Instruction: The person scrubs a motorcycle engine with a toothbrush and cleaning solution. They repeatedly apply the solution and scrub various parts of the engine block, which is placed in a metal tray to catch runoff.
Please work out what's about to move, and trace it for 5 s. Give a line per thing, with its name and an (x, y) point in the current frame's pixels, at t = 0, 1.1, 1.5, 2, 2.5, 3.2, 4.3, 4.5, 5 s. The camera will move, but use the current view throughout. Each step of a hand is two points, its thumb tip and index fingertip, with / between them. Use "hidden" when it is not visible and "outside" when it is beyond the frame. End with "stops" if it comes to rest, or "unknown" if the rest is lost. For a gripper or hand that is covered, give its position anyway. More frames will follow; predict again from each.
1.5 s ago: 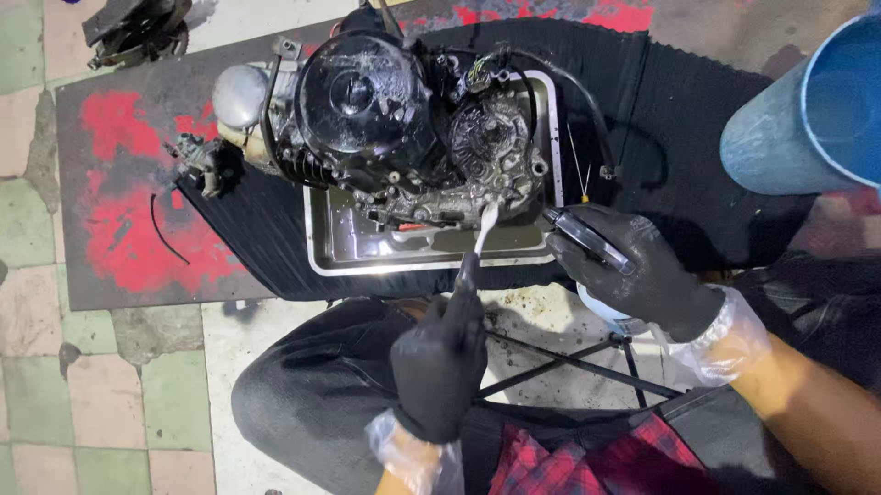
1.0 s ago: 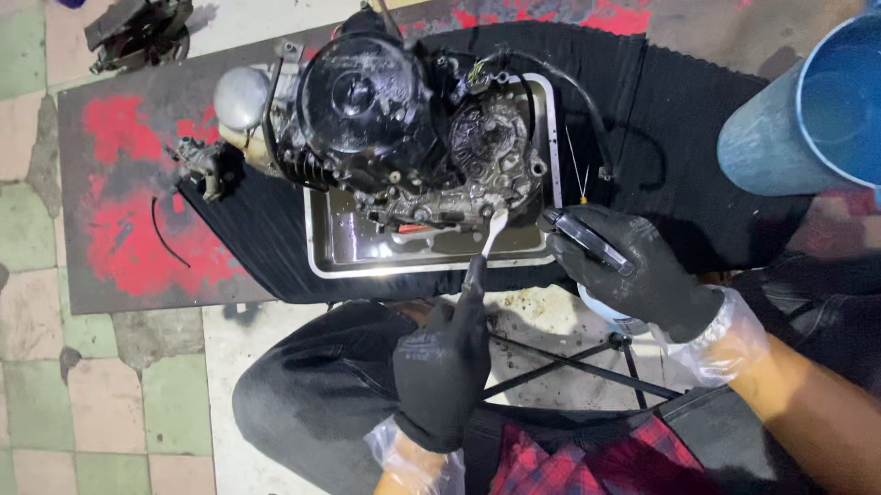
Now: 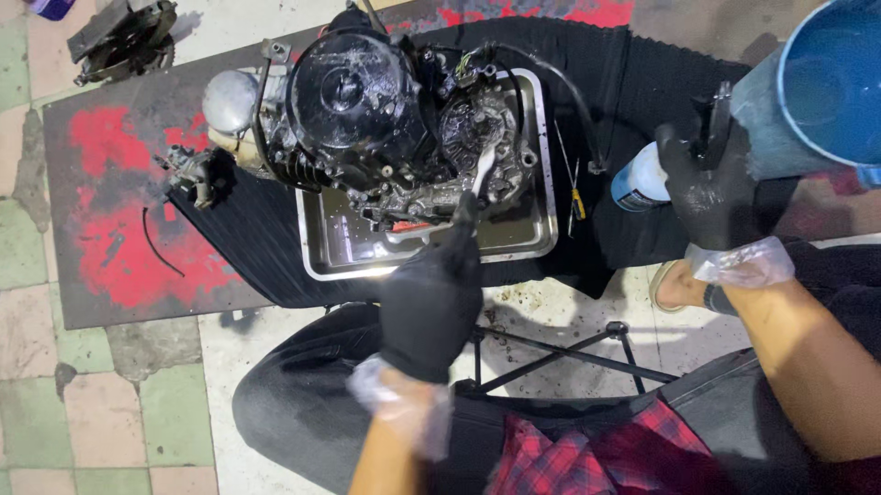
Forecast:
white and orange toothbrush: (472, 195) (469, 182) (541, 227) (547, 207) (549, 199) (552, 237) (558, 227) (547, 212) (544, 191)
left hand: (470, 245)/(469, 195) (448, 224)/(460, 201) (508, 286)/(513, 241) (433, 152)/(424, 109) (411, 94)/(369, 37) (400, 94)/(367, 45) (404, 80)/(370, 26) (402, 83)/(365, 25) (402, 93)/(370, 37)
right hand: (667, 144)/(708, 127) (627, 229)/(670, 186) (553, 240)/(537, 226) (543, 203)/(538, 216) (544, 198)/(548, 208) (562, 271)/(552, 247) (553, 226)/(557, 249) (552, 224)/(561, 249) (552, 213)/(556, 237)

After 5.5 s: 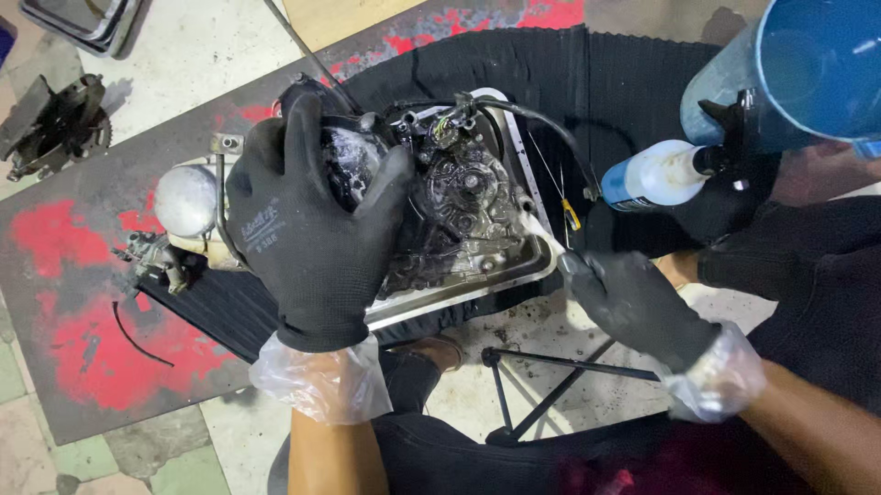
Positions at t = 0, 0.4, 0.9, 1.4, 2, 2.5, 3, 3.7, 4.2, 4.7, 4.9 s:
white and orange toothbrush: (566, 257) (543, 223) (558, 233) (555, 234) (539, 213) (556, 209) (541, 208) (563, 212) (517, 207) (570, 213) (561, 215)
left hand: (408, 158)/(316, 105) (401, 157)/(311, 101) (406, 159)/(313, 108) (397, 158)/(306, 107) (404, 164)/(316, 115) (399, 162)/(300, 113) (399, 157)/(295, 112) (400, 157)/(290, 110) (401, 155)/(295, 105) (400, 152)/(291, 95) (395, 156)/(292, 91)
right hand: (561, 257)/(570, 279) (553, 245)/(562, 251) (562, 244)/(571, 254) (552, 237)/(559, 250) (550, 228)/(565, 244) (555, 228)/(570, 222) (562, 233)/(570, 220) (570, 234)/(581, 224) (550, 249)/(551, 231) (576, 228)/(595, 233) (570, 229)/(592, 239)

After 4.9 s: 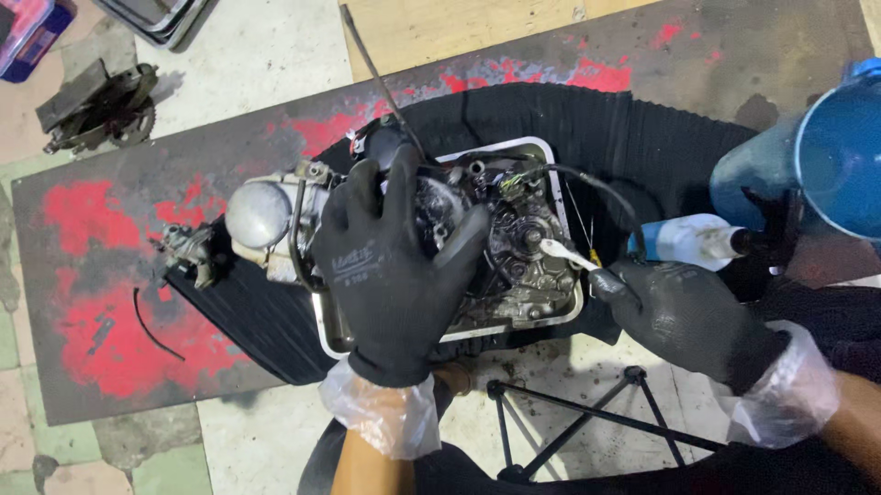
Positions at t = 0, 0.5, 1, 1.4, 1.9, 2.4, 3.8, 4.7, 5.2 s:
white and orange toothbrush: (595, 269) (587, 275) (580, 274) (578, 271) (604, 288) (579, 252) (611, 231) (589, 321) (554, 322)
left hand: (482, 212)/(405, 146) (488, 217)/(408, 153) (482, 216)/(404, 151) (479, 216)/(400, 154) (481, 213)/(402, 152) (487, 213)/(405, 151) (492, 213)/(412, 151) (599, 311)/(586, 321) (564, 317)/(550, 328)
right hand: (604, 284)/(620, 294) (612, 288)/(591, 304) (597, 294)/(584, 333) (586, 284)/(574, 316) (600, 302)/(610, 291) (591, 275)/(600, 267) (626, 273)/(653, 263) (639, 347)/(655, 296) (680, 192)/(707, 139)

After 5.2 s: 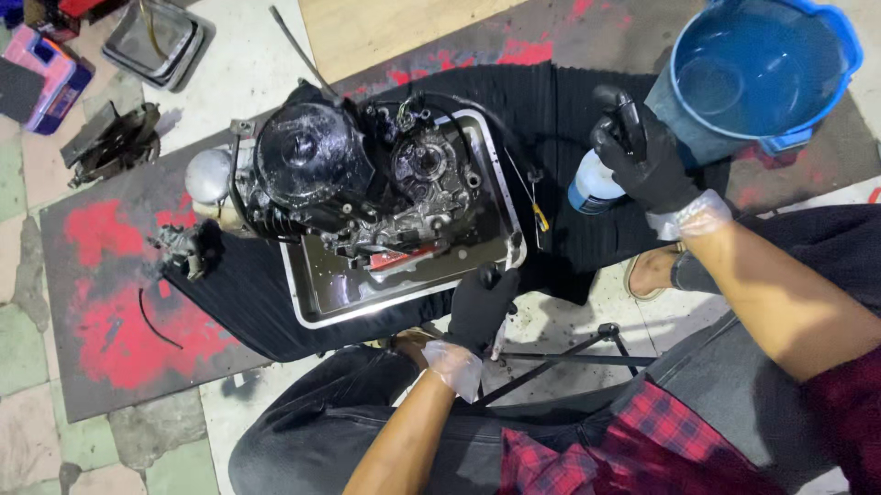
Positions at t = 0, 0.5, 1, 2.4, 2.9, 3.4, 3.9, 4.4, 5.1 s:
white and orange toothbrush: (508, 282) (489, 264) (492, 265) (495, 266) (499, 294) (521, 293) (502, 225) (484, 195) (492, 194)
spray bottle with black trigger: (606, 173) (608, 294) (599, 291) (588, 210) (590, 203) (592, 217) stops
left hand: (514, 275)/(507, 289) (500, 257)/(491, 272) (500, 258)/(496, 266) (501, 255)/(508, 268) (502, 257)/(514, 266) (515, 278)/(518, 275) (451, 264)/(455, 264) (343, 153)/(309, 117) (347, 151)/(315, 115)
right hand: (593, 147)/(605, 98) (538, 264)/(524, 250) (523, 257)/(523, 249) (596, 164)/(595, 147) (599, 186)/(624, 146) (526, 297)/(519, 308) (519, 250)/(510, 214) (531, 225)/(508, 198) (543, 232)/(523, 210)

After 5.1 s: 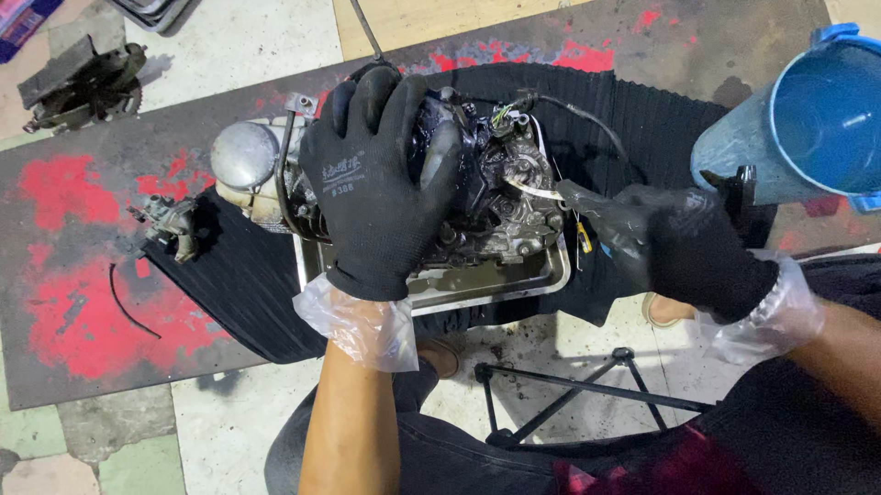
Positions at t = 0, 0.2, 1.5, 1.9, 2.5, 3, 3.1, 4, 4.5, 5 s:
white and orange toothbrush: (562, 197) (574, 197) (571, 197) (574, 188) (563, 184) (559, 195) (560, 193) (583, 216) (575, 185) (584, 211)
left hand: (452, 132)/(421, 82) (456, 131)/(424, 83) (457, 136)/(427, 85) (457, 136)/(426, 85) (464, 136)/(440, 69) (463, 131)/(441, 72) (465, 135)/(444, 74) (471, 135)/(446, 74) (461, 131)/(436, 73) (465, 128)/(443, 72)
right hand: (616, 244)/(596, 218) (615, 236)/(589, 204) (614, 232)/(582, 200) (625, 222)/(597, 199) (639, 200)/(581, 171) (627, 200)/(577, 179) (628, 199)/(571, 180) (606, 240)/(583, 184) (598, 213)/(578, 176) (592, 220)/(574, 190)

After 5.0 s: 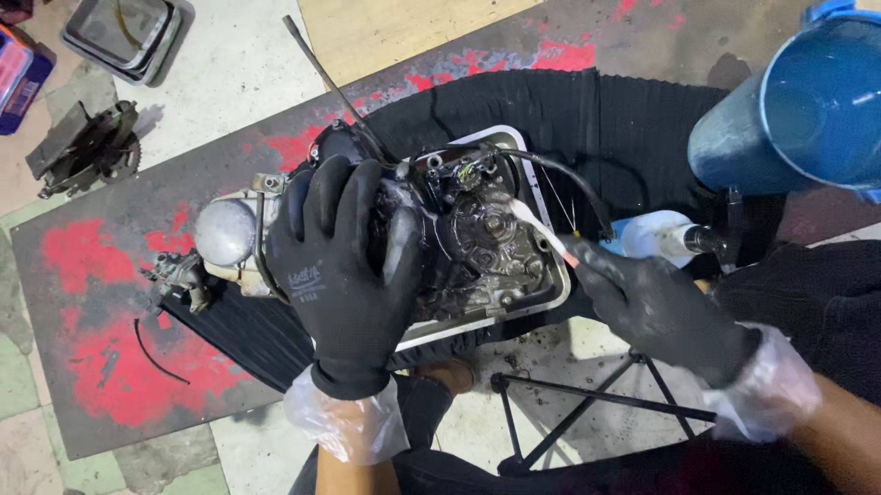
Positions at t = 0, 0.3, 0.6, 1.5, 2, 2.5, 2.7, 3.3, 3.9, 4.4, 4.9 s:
white and orange toothbrush: (564, 253) (557, 251) (555, 256) (555, 269) (536, 267) (544, 274) (537, 268) (497, 250) (474, 270) (451, 264) (457, 285)
left hand: (409, 212)/(373, 163) (403, 207)/(369, 160) (400, 208)/(364, 162) (397, 209)/(357, 166) (396, 208)/(352, 166) (400, 215)/(352, 167) (393, 211)/(349, 169) (400, 208)/(346, 163) (404, 207)/(357, 160) stops
right hand: (573, 264)/(553, 228) (568, 271)/(556, 232) (567, 279)/(555, 241) (573, 289)/(553, 253) (565, 289)/(559, 273) (555, 292)/(552, 271) (557, 292)/(562, 279) (513, 277)/(522, 267) (482, 285)/(486, 318) (481, 291)/(455, 336) (465, 313)/(458, 337)

